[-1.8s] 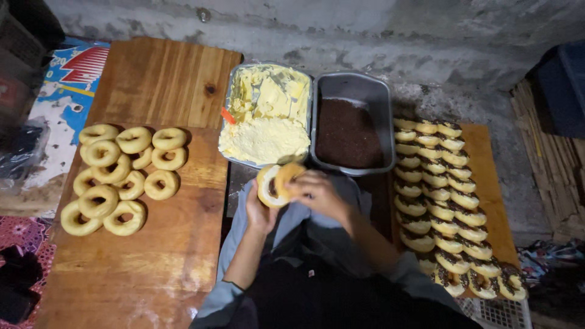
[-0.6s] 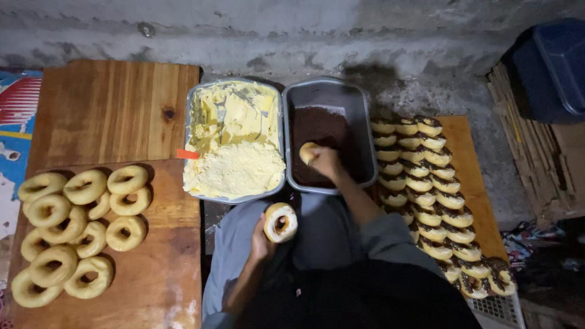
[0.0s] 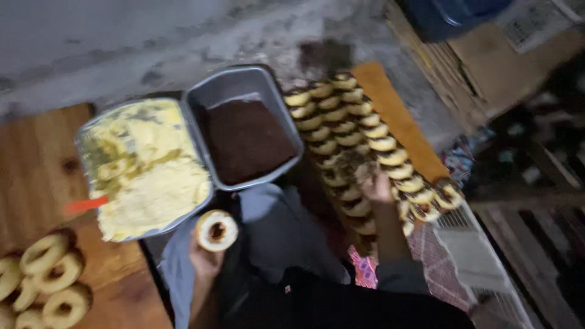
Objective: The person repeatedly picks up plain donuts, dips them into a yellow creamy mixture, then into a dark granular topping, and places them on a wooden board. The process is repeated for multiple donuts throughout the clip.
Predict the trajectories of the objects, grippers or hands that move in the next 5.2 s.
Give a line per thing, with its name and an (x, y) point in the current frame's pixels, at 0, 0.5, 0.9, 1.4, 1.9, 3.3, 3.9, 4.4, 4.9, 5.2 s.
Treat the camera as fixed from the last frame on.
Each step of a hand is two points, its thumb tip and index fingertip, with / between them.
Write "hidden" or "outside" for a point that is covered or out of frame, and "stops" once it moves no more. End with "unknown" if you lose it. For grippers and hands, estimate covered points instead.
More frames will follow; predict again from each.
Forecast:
ring donut: (366, 174) (449, 183) (437, 183) (443, 185) stops
ring donut: (217, 230) (211, 228) (212, 233) (275, 230) (243, 155) (455, 167) (431, 163) (430, 169) stops
left hand: (194, 231)/(208, 219) (188, 227)/(206, 213) (191, 232)/(210, 215) (253, 218)/(267, 215) outside/(186, 328) (432, 318)/(449, 304) (203, 281)/(193, 274) outside outside outside
right hand: (369, 166)/(363, 164) (464, 182)/(465, 176) (451, 187)/(455, 186) (298, 212)/(288, 207) (245, 153)/(241, 146) (464, 163)/(462, 157) (438, 157)/(448, 152) (424, 168)/(445, 145) (344, 186)/(354, 164) (317, 191)/(319, 172)

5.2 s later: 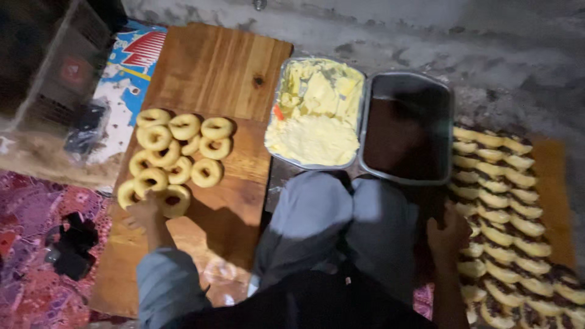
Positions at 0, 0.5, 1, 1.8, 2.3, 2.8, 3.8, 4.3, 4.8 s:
ring donut: (154, 137) (150, 127) (281, 184) (284, 167) (296, 159) (319, 165) (360, 158) (389, 149) (428, 170)
ring donut: (151, 182) hidden hidden (274, 177) (281, 179) (283, 177) (316, 176) (327, 187) (329, 183)
left hand: (148, 189)/(125, 204) (156, 130)/(141, 128) (275, 184)/(272, 170) (264, 169)/(280, 166) (265, 173)/(281, 166) (264, 168)/(284, 164) (293, 171)/(309, 166) (300, 182)/(317, 181) (301, 176)/(318, 175)
right hand: (431, 220)/(446, 205) (393, 213)/(402, 200) (308, 183)/(305, 172) (296, 178)/(289, 169) (301, 173)/(295, 163) (314, 181)/(310, 170) (361, 167)/(362, 151) (385, 152)/(384, 145) (442, 173)/(433, 164)

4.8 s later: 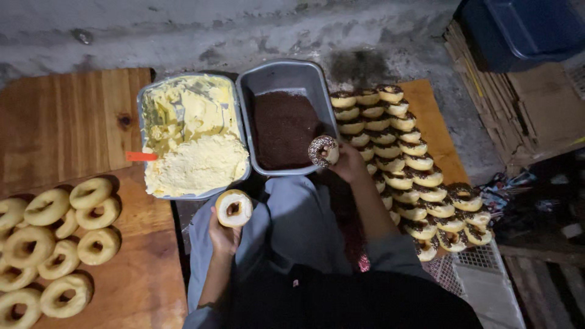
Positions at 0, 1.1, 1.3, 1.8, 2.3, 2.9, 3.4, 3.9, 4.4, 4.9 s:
ring donut: (324, 151) (277, 150) (266, 159) (171, 249) (160, 270) stops
ring donut: (233, 208) (234, 213) (231, 221) (158, 307) (166, 301) (247, 226) (250, 194) (184, 192) (187, 198) (203, 219)
ring donut: (98, 246) (98, 246) (98, 246) (98, 246) (98, 246) (98, 246) (95, 252) (168, 230) (193, 226) (191, 226)
left hand: (211, 208)/(229, 198) (213, 212)/(229, 204) (209, 222)/(224, 212) (139, 325)/(150, 298) (146, 313)/(157, 294) (206, 231)/(219, 228) (95, 246)/(95, 253) (143, 234)/(163, 217) (175, 230)/(188, 213) (178, 228)/(189, 210)
right hand: (339, 147)/(329, 142) (294, 142)/(285, 137) (284, 152)/(275, 146) (188, 234)/(180, 229) (185, 248)/(178, 243) (264, 208)/(250, 212) (260, 200)/(257, 181) (193, 212)/(180, 200) (200, 217)/(187, 206) (220, 230)/(203, 227)

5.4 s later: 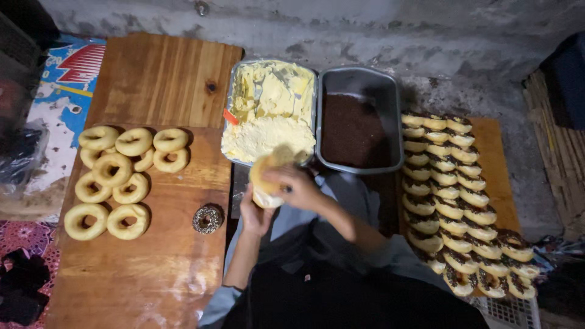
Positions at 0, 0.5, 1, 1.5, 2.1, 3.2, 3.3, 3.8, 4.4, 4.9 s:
ring donut: (269, 172) (337, 145) (378, 163) (520, 218) (508, 216) stops
ring donut: (267, 194) (299, 206) (292, 203) (288, 200) (316, 202) (356, 152) (377, 161) (511, 198) hidden hidden
left hand: (247, 183)/(263, 175) (280, 195)/(295, 193) (271, 196)/(286, 193) (267, 193)/(281, 189) (297, 196)/(309, 193) (293, 192)/(302, 189) (292, 191)/(303, 188) (290, 183)/(303, 179) (303, 192)/(311, 190) (245, 208)/(253, 205)
right hand: (276, 191)/(267, 174) (339, 138)/(339, 132) (398, 162)/(388, 155) (543, 221)/(542, 217) (479, 191)/(471, 184) (371, 146)/(361, 142) (396, 158)/(384, 153) (527, 209)/(525, 198) (473, 191)/(476, 188) (459, 195)/(466, 188)

